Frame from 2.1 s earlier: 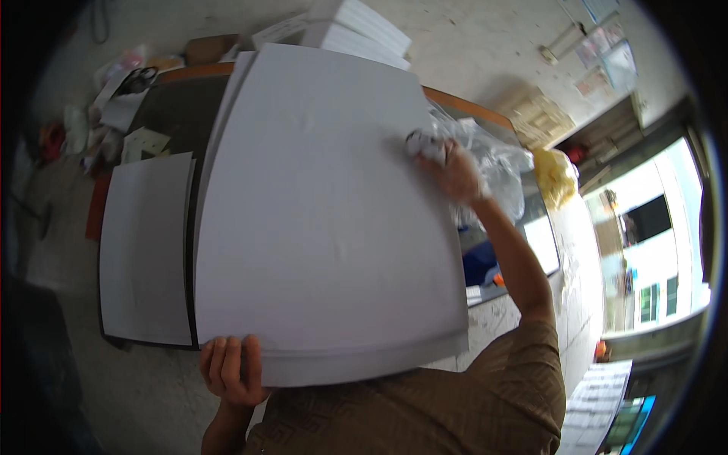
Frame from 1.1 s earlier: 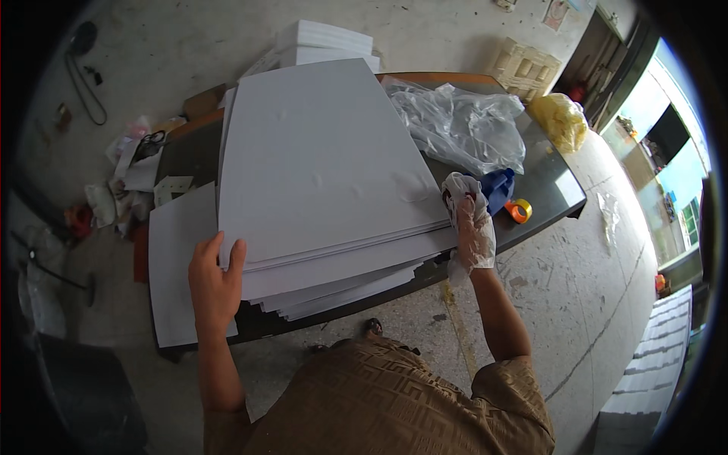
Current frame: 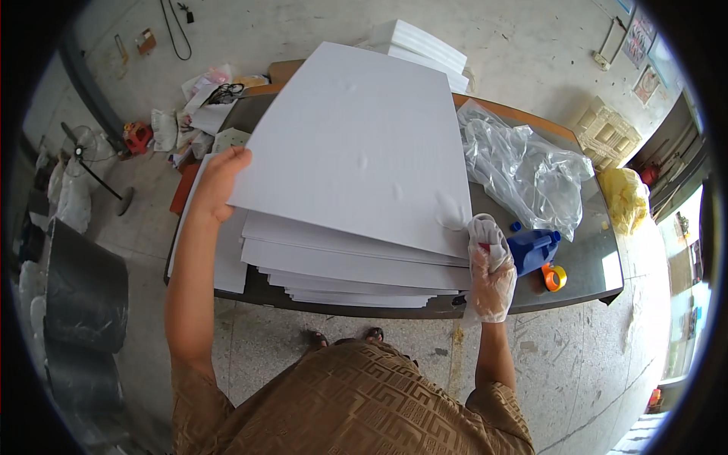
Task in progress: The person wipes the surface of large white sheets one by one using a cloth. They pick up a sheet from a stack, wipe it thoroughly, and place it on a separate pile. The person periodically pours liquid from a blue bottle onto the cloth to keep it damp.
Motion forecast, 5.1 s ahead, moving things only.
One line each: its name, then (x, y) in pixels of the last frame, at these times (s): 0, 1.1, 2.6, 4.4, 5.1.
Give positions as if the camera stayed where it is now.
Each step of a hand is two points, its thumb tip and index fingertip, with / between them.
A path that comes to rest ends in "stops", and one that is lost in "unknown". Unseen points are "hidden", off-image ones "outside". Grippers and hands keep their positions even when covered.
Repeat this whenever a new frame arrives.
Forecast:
white cloth with red trim: (486, 238) (536, 252) (327, 96) (379, 157) (389, 146)
large white sheet: (364, 154) (236, 214) (215, 206) stops
left hand: (248, 151)/(255, 153) (185, 252)/(186, 245) (296, 283)/(292, 257) (283, 288)/(276, 260) (290, 290)/(280, 260)
right hand: (479, 247)/(487, 231) (524, 261)/(553, 251) (317, 104)/(317, 91) (374, 146)/(370, 132) (385, 160)/(382, 135)

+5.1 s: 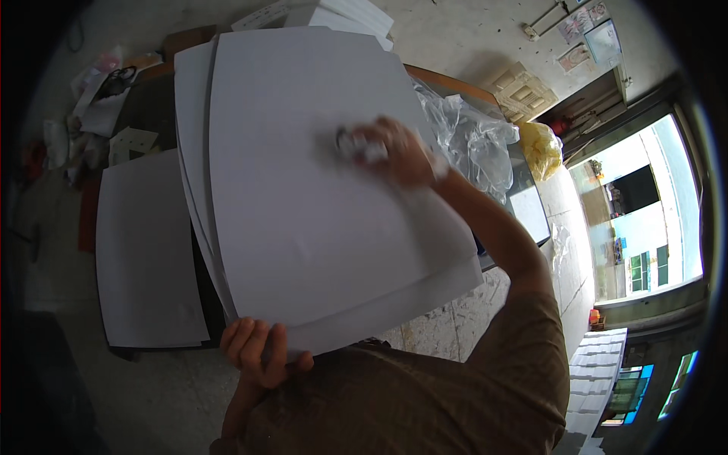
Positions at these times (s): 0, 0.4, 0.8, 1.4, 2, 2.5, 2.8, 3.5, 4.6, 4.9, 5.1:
white cloth with red trim: (359, 144) (404, 256) (428, 236) (344, 31) (408, 223) (372, 95) (351, 81) (320, 51) (475, 237) (474, 285) (479, 299)
left hand: (309, 360)/(279, 330) (302, 345)/(272, 319) (419, 319)/(398, 282) (391, 314)/(393, 292) (401, 316)/(387, 289) (399, 309)/(388, 286) (398, 314)/(388, 288) (394, 314)/(386, 292) (384, 323)/(343, 275) (362, 326)/(322, 274) (369, 325)/(339, 280)
right hand: (362, 166)/(355, 134) (401, 278)/(388, 244) (430, 261)/(423, 227) (339, 34)/(345, 24) (418, 231)/(397, 211) (374, 56)/(375, 54) (362, 100)/(354, 70) (337, 49)/(328, 35) (497, 237)/(475, 224) (485, 286)/(474, 272) (487, 302)/(479, 291)

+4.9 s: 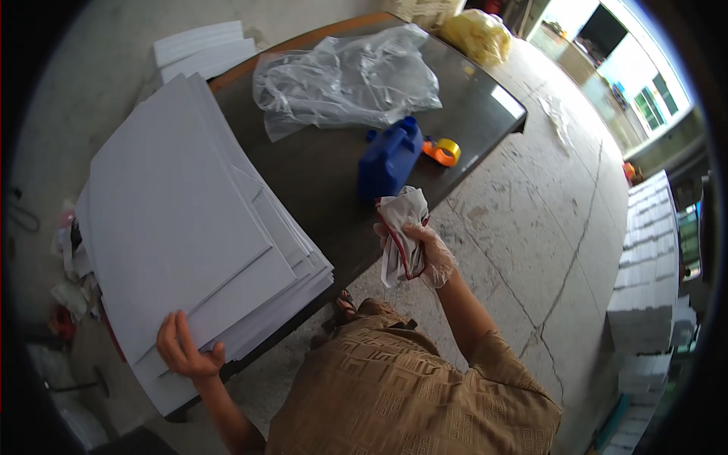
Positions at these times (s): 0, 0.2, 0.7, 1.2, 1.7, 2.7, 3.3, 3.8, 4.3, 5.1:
white cloth with red trim: (402, 227) (426, 236) (437, 220) (450, 203) (449, 190) (447, 187) (447, 183) (451, 190) (436, 185) (423, 180)
blue plastic bottle: (389, 160) (389, 160) (389, 160) (389, 160) (398, 159) (417, 148) (417, 148) (417, 148) (418, 154) (405, 156)
left hand: (221, 342)/(178, 311) (218, 340)/(179, 313) (392, 226)/(384, 204) (382, 155)/(363, 142) (384, 156)/(372, 144) (462, 190)/(460, 167) (463, 206)/(466, 198) (392, 152)/(378, 138) (401, 147)/(392, 140) (416, 176)/(415, 166)
right hand: (405, 225)/(391, 212) (429, 239)/(418, 228) (457, 211)/(442, 203) (454, 212)/(451, 191) (453, 193)/(458, 183) (471, 182)/(451, 175) (475, 179)/(451, 176) (450, 188)/(439, 182) (455, 173)/(433, 169) (447, 168)/(426, 160)

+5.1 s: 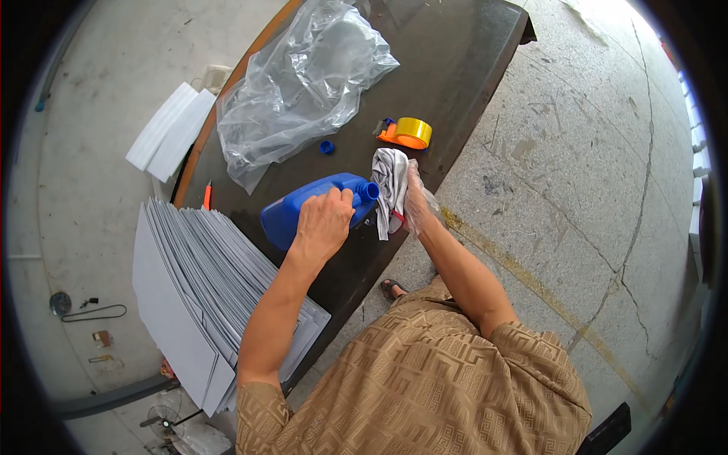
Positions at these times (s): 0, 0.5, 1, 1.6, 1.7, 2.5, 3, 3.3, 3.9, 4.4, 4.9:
white cloth with red trim: (389, 185) (380, 191) (368, 193) (361, 195) (360, 195) (353, 197) (352, 198) (351, 199) stops
blue plastic bottle: (313, 210) (303, 210) (292, 214) (284, 219) (282, 219) (274, 219) (272, 219) (269, 222) stops
left hand: (352, 211)/(343, 202) (353, 207)/(343, 201) (346, 204)/(338, 205) (339, 204)/(336, 208) (339, 204)/(336, 208) (338, 203)/(335, 206) (336, 203)/(334, 205) (336, 203)/(334, 205) (334, 203)/(332, 204) (323, 198)/(321, 196) (324, 194)/(322, 194)
right hand: (413, 160)/(384, 160) (403, 167)/(375, 167) (391, 169)/(363, 169) (383, 169)/(354, 171) (382, 170)/(353, 173) (372, 172)/(343, 176) (371, 172)/(342, 177) (369, 173)/(340, 178) (368, 174)/(340, 180) (363, 179)/(339, 184) (363, 178)/(339, 185)

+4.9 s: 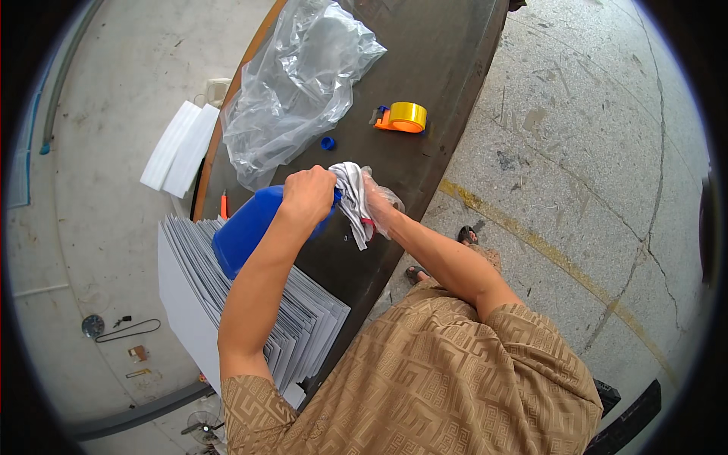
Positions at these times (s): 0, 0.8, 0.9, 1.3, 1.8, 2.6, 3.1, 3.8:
white cloth with red trim: (353, 198) (353, 196) (354, 198) (353, 202) (353, 203) (357, 191) (350, 162) (310, 158)
blue plastic bottle: (266, 227) (269, 227) (270, 227) (267, 226) (263, 226) (282, 225) (308, 219) (295, 219)
left hand: (322, 191)/(320, 192) (321, 197)/(312, 191) (317, 196)/(306, 189) (309, 188)/(305, 188) (314, 189)/(311, 189) (318, 193)/(306, 190) (283, 210)/(280, 211) (273, 211)/(266, 212)
right hand: (363, 170)/(340, 180) (364, 169)/(341, 177) (365, 168)/(341, 176) (360, 172)/(336, 182) (360, 173)/(335, 184) (363, 161)/(340, 167) (347, 134)/(332, 154) (297, 128)/(288, 154)

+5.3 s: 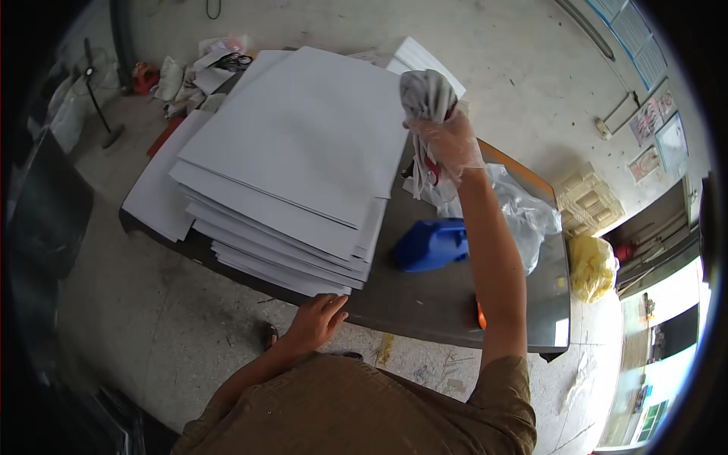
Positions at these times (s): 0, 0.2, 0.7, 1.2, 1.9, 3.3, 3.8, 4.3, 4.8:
white cloth with red trim: (428, 111) (324, 109) (308, 181) (389, 84) (277, 126) (411, 200) (421, 191) (435, 176) (371, 153)
large white sheet: (301, 131) (301, 131) (301, 131) (301, 131) (301, 131) (303, 135) (307, 128) (151, 87) (195, 178)
left hand: (346, 318)/(345, 301) (277, 297)/(275, 282) (272, 225)/(264, 199) (272, 230)/(269, 209) (278, 246)/(275, 214) (197, 145)/(191, 148) (214, 104)/(225, 108) (88, 142)/(91, 130) (131, 212)/(134, 202)
right hand: (411, 118)/(413, 103) (329, 121)/(329, 102) (313, 209)/(312, 164) (385, 95)/(385, 81) (288, 136)/(281, 115) (429, 171)/(418, 172) (434, 164)/(423, 163) (454, 147)/(442, 153) (379, 118)/(374, 131)

